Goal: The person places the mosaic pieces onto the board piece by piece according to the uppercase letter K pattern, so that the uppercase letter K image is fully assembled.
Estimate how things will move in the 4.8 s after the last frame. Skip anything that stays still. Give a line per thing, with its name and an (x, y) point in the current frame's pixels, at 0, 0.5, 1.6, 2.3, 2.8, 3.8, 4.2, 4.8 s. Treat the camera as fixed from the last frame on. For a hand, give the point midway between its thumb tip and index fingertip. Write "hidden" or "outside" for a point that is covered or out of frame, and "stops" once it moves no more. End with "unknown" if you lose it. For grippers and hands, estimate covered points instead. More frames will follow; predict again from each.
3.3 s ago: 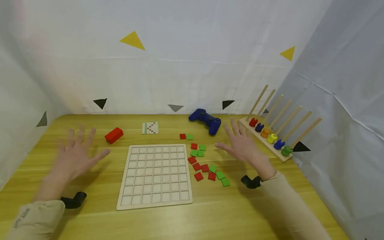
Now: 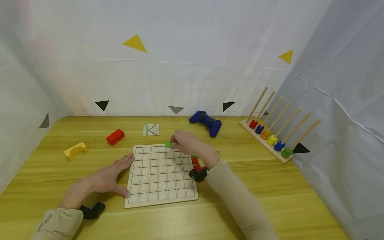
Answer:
green square tile: (168, 145) (152, 146) (147, 150) stops
right hand: (175, 145) (158, 146) (152, 150) (152, 149) (151, 149) (162, 142) (179, 136) (192, 134)

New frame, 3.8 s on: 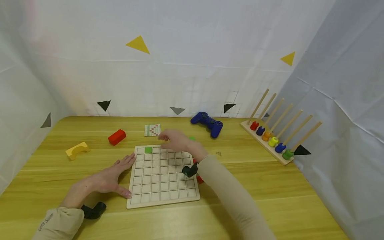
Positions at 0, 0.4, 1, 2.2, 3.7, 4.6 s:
right hand: (163, 143) (180, 137) (193, 135) (198, 140) stops

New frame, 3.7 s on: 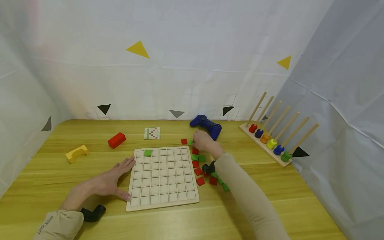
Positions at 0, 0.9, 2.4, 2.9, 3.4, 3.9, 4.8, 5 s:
green square tile: (190, 143) (191, 142) (159, 149) (152, 154) (148, 157) stops
right hand: (197, 145) (196, 144) (165, 151) (157, 156) (154, 159) stops

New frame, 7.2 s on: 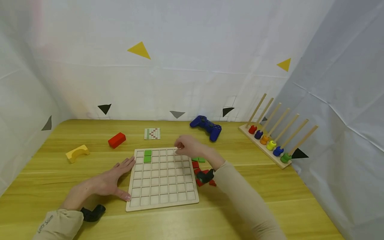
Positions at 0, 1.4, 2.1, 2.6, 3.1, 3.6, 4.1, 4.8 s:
green square tile: (202, 160) (202, 160) (201, 159) (201, 159) (203, 158) (203, 158) (202, 154) (187, 148)
right hand: (179, 150) (208, 155) (207, 161) (208, 160) (209, 161) (209, 159) (208, 155) (193, 150)

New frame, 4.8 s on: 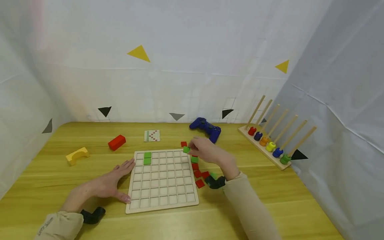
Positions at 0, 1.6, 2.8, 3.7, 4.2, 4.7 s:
green square tile: (187, 150) (147, 163) (146, 168) stops
right hand: (192, 152) (154, 164) (152, 169) (151, 169) (154, 165) (182, 161)

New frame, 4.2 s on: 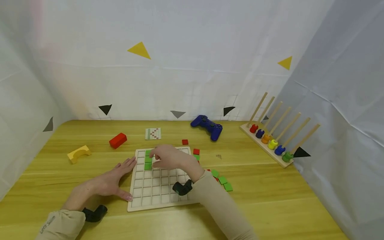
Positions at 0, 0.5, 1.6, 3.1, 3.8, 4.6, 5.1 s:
green square tile: (215, 173) (215, 173) (215, 173) (216, 164) (217, 164) (216, 162) (215, 159)
right hand: (155, 163) (183, 160) (221, 166) (223, 165) (223, 164) (222, 163) (222, 160)

